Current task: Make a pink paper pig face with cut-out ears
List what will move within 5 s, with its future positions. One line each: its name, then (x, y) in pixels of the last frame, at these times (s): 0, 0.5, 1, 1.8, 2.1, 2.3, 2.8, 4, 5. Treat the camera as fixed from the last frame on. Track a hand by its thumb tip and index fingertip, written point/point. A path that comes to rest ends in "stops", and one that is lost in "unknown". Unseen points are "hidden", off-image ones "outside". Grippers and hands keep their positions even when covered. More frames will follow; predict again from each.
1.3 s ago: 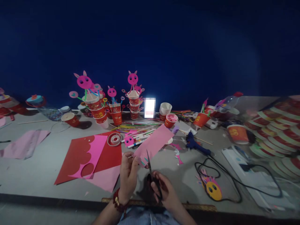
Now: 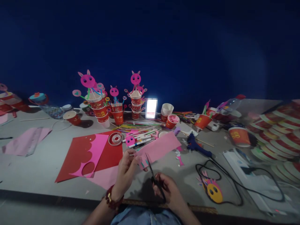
light pink paper strip with teal marks: (157, 149) (159, 150) (159, 151) (158, 151) (159, 152) (160, 152) (161, 154) (148, 154) (147, 152)
right hand: (153, 184)/(156, 187) (154, 186)/(156, 187) (154, 188)/(155, 187) (154, 186)/(155, 187) (153, 187)/(157, 189) (152, 187)/(158, 190) (152, 188)/(160, 191) (150, 189)/(158, 190) (149, 188)/(158, 187)

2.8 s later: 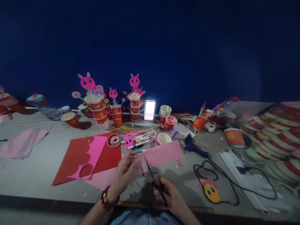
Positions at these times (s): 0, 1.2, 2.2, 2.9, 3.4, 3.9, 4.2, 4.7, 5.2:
black scissors: (154, 180) (153, 183) (152, 182) (152, 180) (150, 176) (148, 175) (149, 174) stops
light pink paper strip with teal marks: (159, 155) (146, 155) (145, 153) (144, 152) (141, 149) (139, 148) (141, 147) (142, 148) (142, 149)
left hand: (139, 159)/(137, 159) (139, 160)/(140, 159) (136, 160)/(137, 158) (135, 159)/(137, 158) (134, 158)/(136, 158) (134, 160)/(135, 158) (135, 158)/(137, 158) (136, 157)/(139, 160) (130, 152)/(134, 151)
right hand: (151, 189)/(158, 192) (148, 190)/(156, 191) (148, 189)/(156, 188) (148, 187)/(156, 187) (144, 184)/(154, 183) (144, 185)/(153, 182) (144, 182)/(153, 181) (145, 179)/(156, 180) (147, 178)/(156, 179)

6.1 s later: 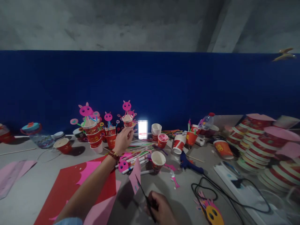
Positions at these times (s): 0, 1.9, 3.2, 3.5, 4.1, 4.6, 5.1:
black scissors: (146, 199) (151, 204) stops
red and white paper cup: (179, 144) (178, 144) (201, 149) stops
red and white paper cup: hidden hidden (175, 172) (175, 172) (197, 158) (204, 144) (204, 144)
left hand: (133, 132)/(133, 130) (127, 177)/(129, 174) stops
right hand: (146, 210)/(152, 207) (177, 136)/(179, 133) (186, 178)/(182, 174) (191, 189)/(189, 175) (211, 159)/(205, 151) (217, 138)/(216, 140) (167, 196)/(163, 192)

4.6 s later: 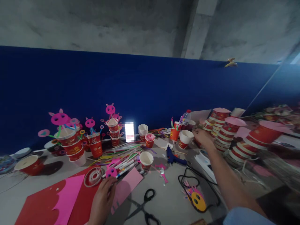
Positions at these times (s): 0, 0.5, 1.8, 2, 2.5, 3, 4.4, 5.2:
black scissors: (143, 207) (143, 207) (145, 216) (143, 217) (142, 215) (141, 212) (139, 214) (140, 215)
light pink paper strip with teal marks: (127, 187) (126, 186) (121, 180) (123, 175) (134, 177) (136, 177) (133, 190) (134, 191)
left hand: (115, 185)/(117, 180) (115, 186)/(117, 182) (107, 188)/(106, 190) (108, 186)/(107, 186) (116, 188)/(117, 187) (118, 189)/(119, 187) (126, 195)/(129, 198) (126, 193)/(130, 198)
right hand: (194, 131)/(194, 133) (157, 194)/(153, 191) outside/(149, 219) outside outside (141, 221)/outside outside (137, 224)/outside

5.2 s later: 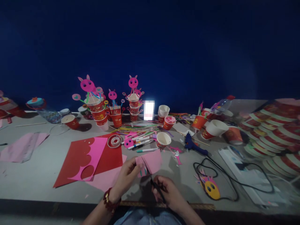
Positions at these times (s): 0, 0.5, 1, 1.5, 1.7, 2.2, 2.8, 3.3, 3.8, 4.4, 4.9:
black scissors: (153, 181) (153, 182) (153, 180) (152, 180) (153, 183) (159, 170) (158, 163) (159, 186) (154, 183) stops
light pink paper strip with teal marks: (150, 162) (151, 163) (152, 161) (150, 160) (146, 158) (148, 171) (152, 173) (137, 155) (144, 159) stops
left hand: (143, 162)/(146, 166) (143, 162)/(143, 168) (143, 162)/(145, 165) (142, 161)/(142, 166) (139, 160)/(140, 164) (147, 168)/(142, 173) (144, 171)/(142, 175) (136, 159)/(139, 160) (142, 163)/(144, 166) stops
right hand: (150, 187)/(155, 190) (150, 186)/(156, 190) (149, 185)/(158, 188) (150, 187)/(155, 191) (151, 195)/(156, 194) (149, 174)/(154, 165) (152, 164)/(156, 158) (156, 203)/(165, 199) (151, 192)/(158, 193) (151, 189)/(155, 191) (150, 189)/(155, 190)

